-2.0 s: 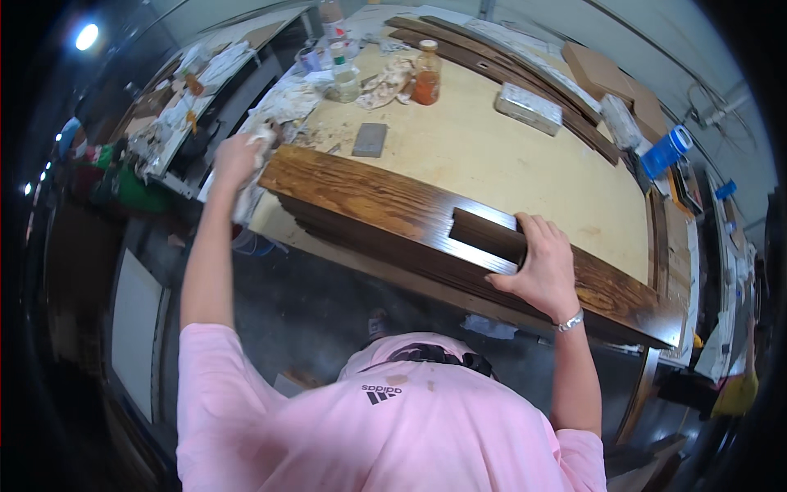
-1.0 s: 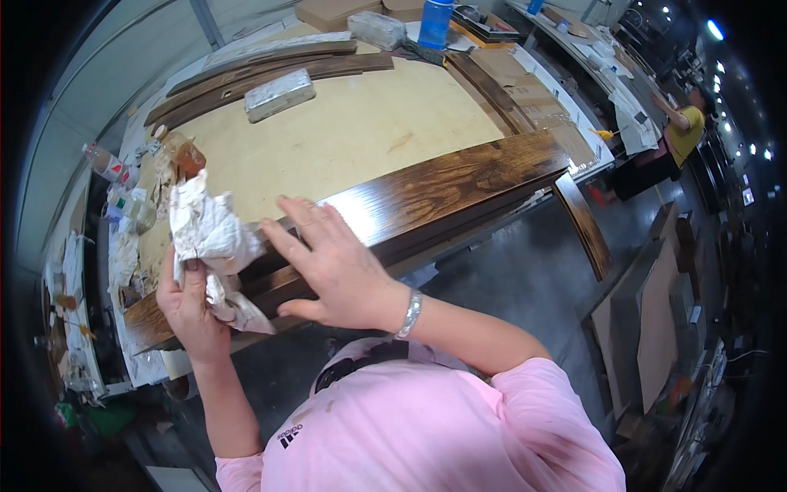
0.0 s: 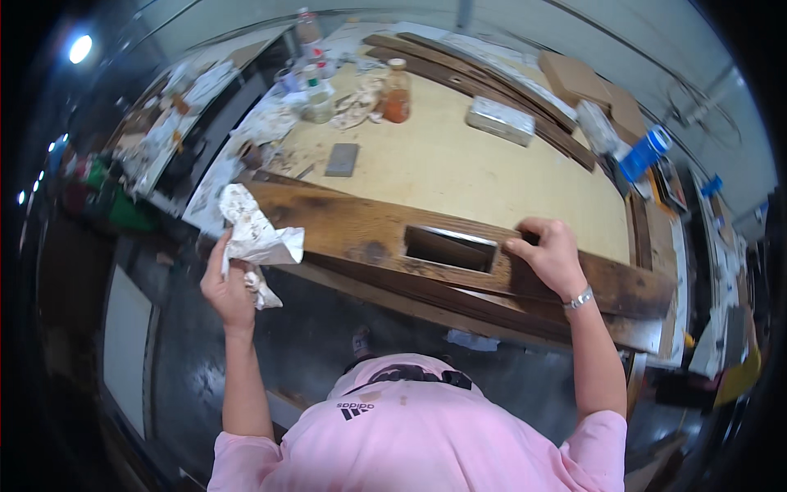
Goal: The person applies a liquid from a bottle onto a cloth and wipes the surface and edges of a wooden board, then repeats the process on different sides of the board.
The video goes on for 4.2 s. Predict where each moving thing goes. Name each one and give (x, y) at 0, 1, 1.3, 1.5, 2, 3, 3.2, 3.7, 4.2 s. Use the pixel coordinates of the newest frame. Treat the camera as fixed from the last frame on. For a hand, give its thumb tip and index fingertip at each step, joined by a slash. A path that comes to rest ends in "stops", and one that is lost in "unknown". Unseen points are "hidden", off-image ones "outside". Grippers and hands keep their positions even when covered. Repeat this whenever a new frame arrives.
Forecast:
glossy wooden board with rectangular slot: (451, 250) (490, 271) (446, 250) stops
stained white cloth: (256, 240) (258, 239) (230, 218) (232, 237) (246, 259) (246, 254) (266, 263) (280, 264) (286, 259)
narrow brown and grey sanding block: hidden (270, 199) (228, 171) (259, 185) (266, 159) (271, 159) (298, 152) (491, 224) (508, 235)
left hand: (236, 255)/(229, 231) (264, 213)/(258, 206) (226, 192)/(228, 191) (246, 219)/(247, 201) (298, 259)/(294, 211) (298, 253)/(290, 199) (301, 254)/(293, 200) (295, 250)/(286, 195) (284, 234)/(275, 190)
right hand: (508, 244)/(517, 237) (502, 315)/(520, 248) (412, 263)/(415, 200) (256, 197)/(268, 174) (271, 174)/(263, 150) (269, 159)/(284, 159) (294, 153)/(309, 160) (486, 224)/(500, 237) (505, 236)/(515, 246)

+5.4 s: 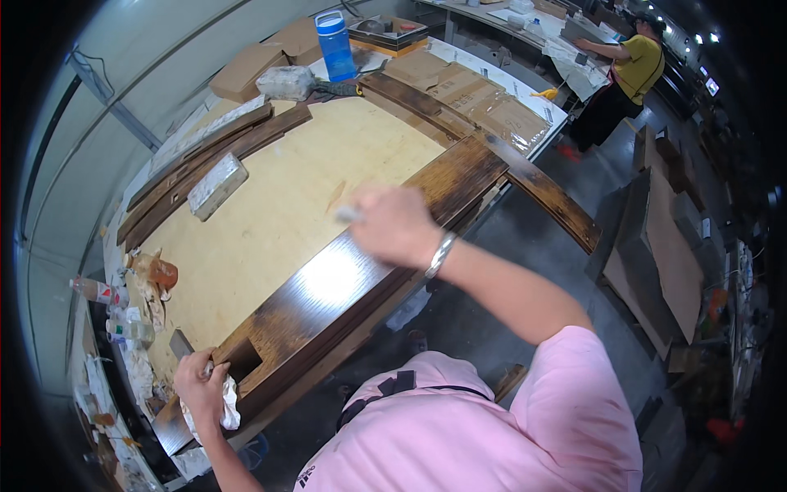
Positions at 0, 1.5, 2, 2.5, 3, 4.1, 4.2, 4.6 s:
glossy wooden board with rectangular slot: (237, 362) (234, 360) (236, 364) (247, 354) (196, 406) (248, 351) (244, 356) (250, 348)
stained white cloth: (221, 403) (223, 400) (222, 406) (168, 448) (161, 441) (168, 438) (175, 440) (179, 438)
narrow brown and grey sanding block: (350, 214) (515, 166) (328, 328) (270, 374) hidden (359, 288) (324, 332) (308, 356)
left hand: (222, 369)/(208, 354) (215, 372)/(202, 355) (218, 371)/(204, 356) (162, 420)/(158, 411) (169, 411)/(162, 404) (158, 410)/(154, 408) (170, 410)/(164, 406) (167, 401)/(162, 404)
right hand: (354, 223)/(362, 211) (510, 180)/(516, 170) (338, 331)/(329, 313) (276, 379)/(266, 368) (183, 461)/(177, 457) (353, 293)/(362, 285) (322, 339)/(323, 327) (307, 361)/(306, 356)

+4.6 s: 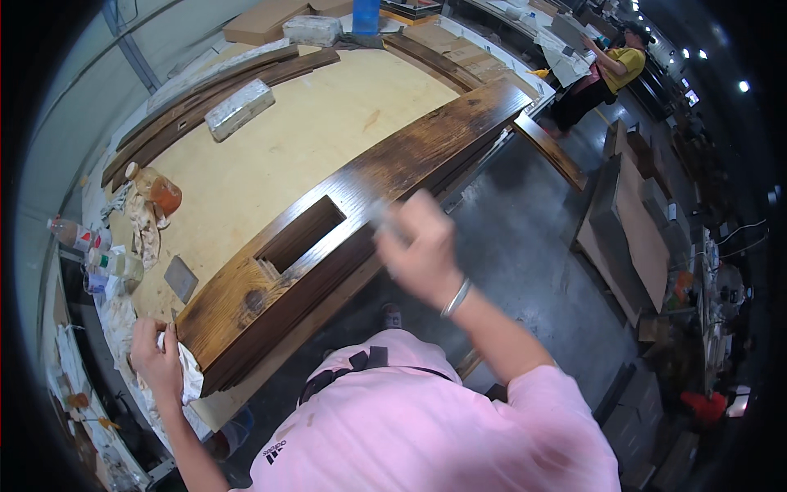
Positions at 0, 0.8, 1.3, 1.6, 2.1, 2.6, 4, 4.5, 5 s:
glossy wooden board with rectangular slot: (301, 235) (299, 237) (235, 291) (235, 291) (235, 291) (260, 257) (417, 152) (396, 182) (318, 217)
stained white cloth: (184, 373) (184, 368) (177, 361) (179, 342) (200, 339) (262, 254) (416, 115) (413, 128) (395, 126)
narrow brown and grey sanding block: (390, 221) (241, 382) (225, 277) (125, 351) hidden hidden (189, 347) hidden hidden
thin metal scraper blade: (176, 321) (176, 321) (176, 321) (176, 321) (176, 321) (176, 321) (176, 321) (182, 304) (95, 313)
left hand: (168, 327)/(162, 332) (175, 319)/(168, 324) (207, 308)/(190, 292) (137, 370)/(128, 364) (142, 328)/(135, 315) (178, 325)/(179, 317) (193, 354)/(185, 348) (191, 313)/(192, 313) (104, 321)/(105, 320)
right hand: (386, 229)/(389, 220) (262, 385)/(252, 381) (231, 293)/(222, 251) (219, 339)/(187, 311) (221, 388)/(195, 377) (282, 286)/(259, 273) (434, 112)/(426, 103) (427, 125)/(422, 114) (401, 126)/(398, 119)

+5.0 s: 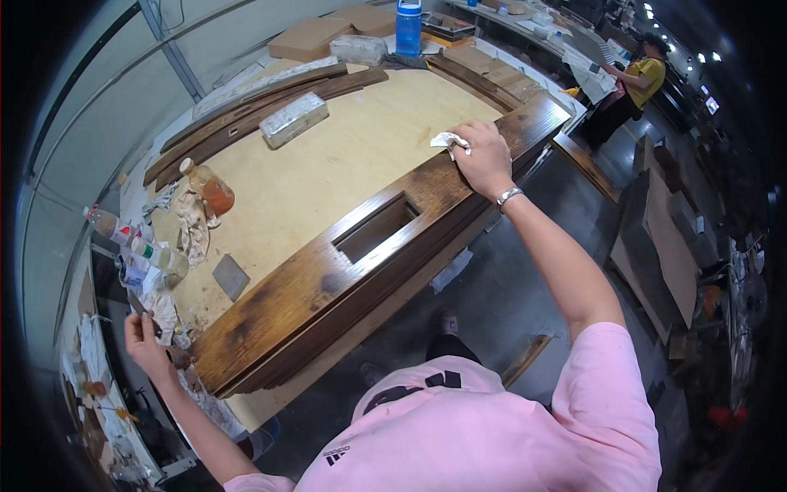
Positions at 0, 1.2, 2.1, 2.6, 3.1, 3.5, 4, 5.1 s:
glossy wooden board with rectangular slot: (376, 228) (403, 207) (433, 191) (432, 192) (371, 239) (377, 235) stops
stained white cloth: (453, 143) (466, 133) (464, 133) (461, 134) (478, 125) (416, 187) stops
thin metal scraper blade: (135, 304) (440, 196) (457, 185) (457, 191) (236, 312) (244, 302) (273, 336) (276, 329)
left hand: (143, 314)/(144, 313) (420, 215)/(425, 200) (431, 205)/(437, 190) (430, 214)/(436, 197) (225, 328)/(220, 320) (236, 314)/(233, 307) (267, 345)/(262, 338) (270, 343)/(270, 326)
right hand: (456, 144)/(452, 137) (471, 132)/(465, 129) (472, 131)/(466, 129) (469, 131)/(463, 127) (480, 125)/(470, 116) (432, 212)/(411, 196) (432, 208)/(414, 189) (432, 209)/(414, 188)

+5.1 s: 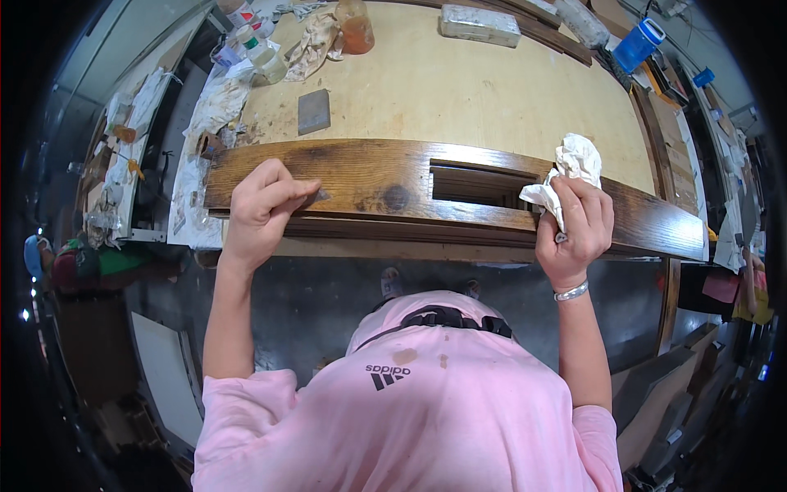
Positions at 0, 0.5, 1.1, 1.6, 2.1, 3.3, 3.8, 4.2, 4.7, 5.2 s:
glossy wooden board with rectangular slot: (484, 187) (485, 187) (486, 189) (487, 187) (470, 180) (474, 185) stops
stained white cloth: (566, 180) (564, 177) (563, 176) (564, 177) (564, 177) (300, 56) (280, 24) (322, 45) (309, 73) (298, 87)
thin metal scraper blade: (315, 194) (363, 184) (387, 186) (369, 188) (227, 234) (240, 206) stops
left hand: (300, 199)/(313, 184) (354, 184)/(368, 171) (370, 183)/(388, 174) (344, 188)/(362, 172) (225, 233)/(227, 226) (211, 72)/(222, 63) (208, 10)/(223, 2) (247, 25)/(266, 18) (274, 65)/(282, 64) (281, 64)/(291, 49)
right hand: (551, 212)/(556, 180) (548, 211)/(555, 181) (543, 208)/(552, 182) (545, 210)/(552, 183) (555, 214)/(553, 180) (398, 28)/(403, 52) (317, 86)/(319, 63) (329, 60)/(328, 67) (340, 28)/(337, 28) (320, 72)/(325, 60)

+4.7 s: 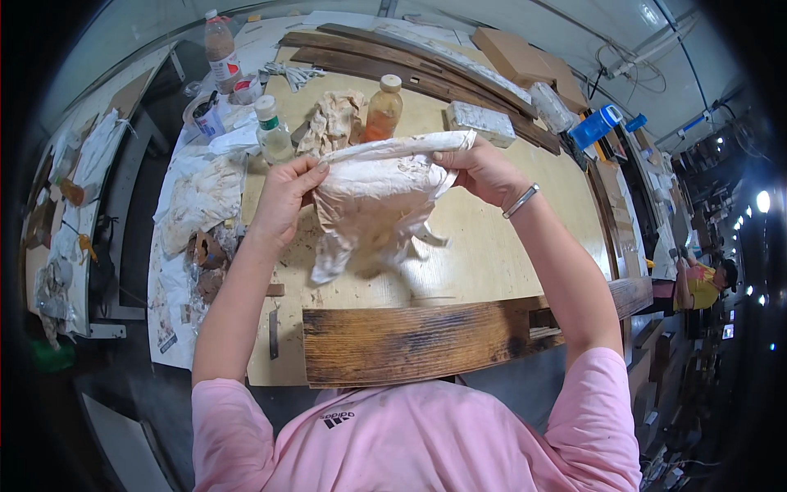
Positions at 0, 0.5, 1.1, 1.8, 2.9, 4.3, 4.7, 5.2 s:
stained white cloth: (379, 197) (358, 209) (356, 217) (357, 216) (333, 225) (366, 391) (422, 348) (398, 339)
bottle of amber liquid: (384, 109) (384, 109) (384, 109) (385, 135) (406, 120) (385, 119) stops
left hand: (325, 172)/(332, 171) (345, 178)/(350, 156) (345, 192)/(349, 182) (334, 195)/(334, 176) (307, 212)/(308, 190) (396, 379)/(387, 340) (446, 344)/(430, 304) (419, 335)/(416, 288)
right hand: (429, 156)/(415, 149) (383, 193)/(381, 175) (395, 142)/(409, 129) (379, 158)/(376, 117) (399, 131)/(410, 103) (518, 344)/(524, 293) (508, 346)/(520, 293) (506, 345)/(522, 306)

